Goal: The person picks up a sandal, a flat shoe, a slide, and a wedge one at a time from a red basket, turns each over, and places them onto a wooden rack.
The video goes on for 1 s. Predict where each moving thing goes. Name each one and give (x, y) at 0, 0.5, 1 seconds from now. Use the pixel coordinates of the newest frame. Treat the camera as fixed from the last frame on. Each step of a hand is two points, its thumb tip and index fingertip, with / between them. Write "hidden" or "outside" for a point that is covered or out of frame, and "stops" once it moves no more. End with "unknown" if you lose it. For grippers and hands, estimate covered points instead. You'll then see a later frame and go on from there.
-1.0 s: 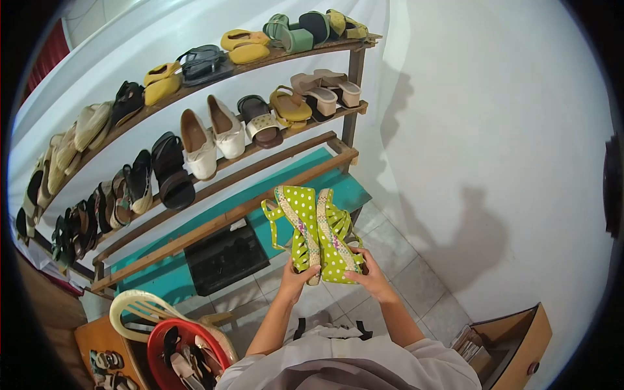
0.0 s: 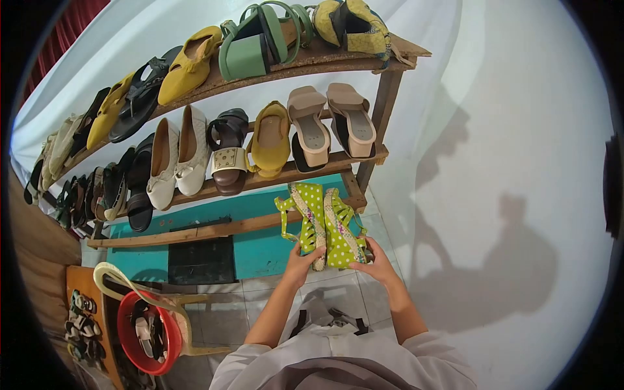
pair of green polka-dot wedge sandals: (324, 227) (341, 194) (346, 190)
left hand: (322, 249)/(313, 238) (335, 196)/(328, 194) (340, 186)/(332, 189)
right hand: (350, 266)/(357, 240) (358, 210)/(365, 192) (358, 203)/(365, 183)

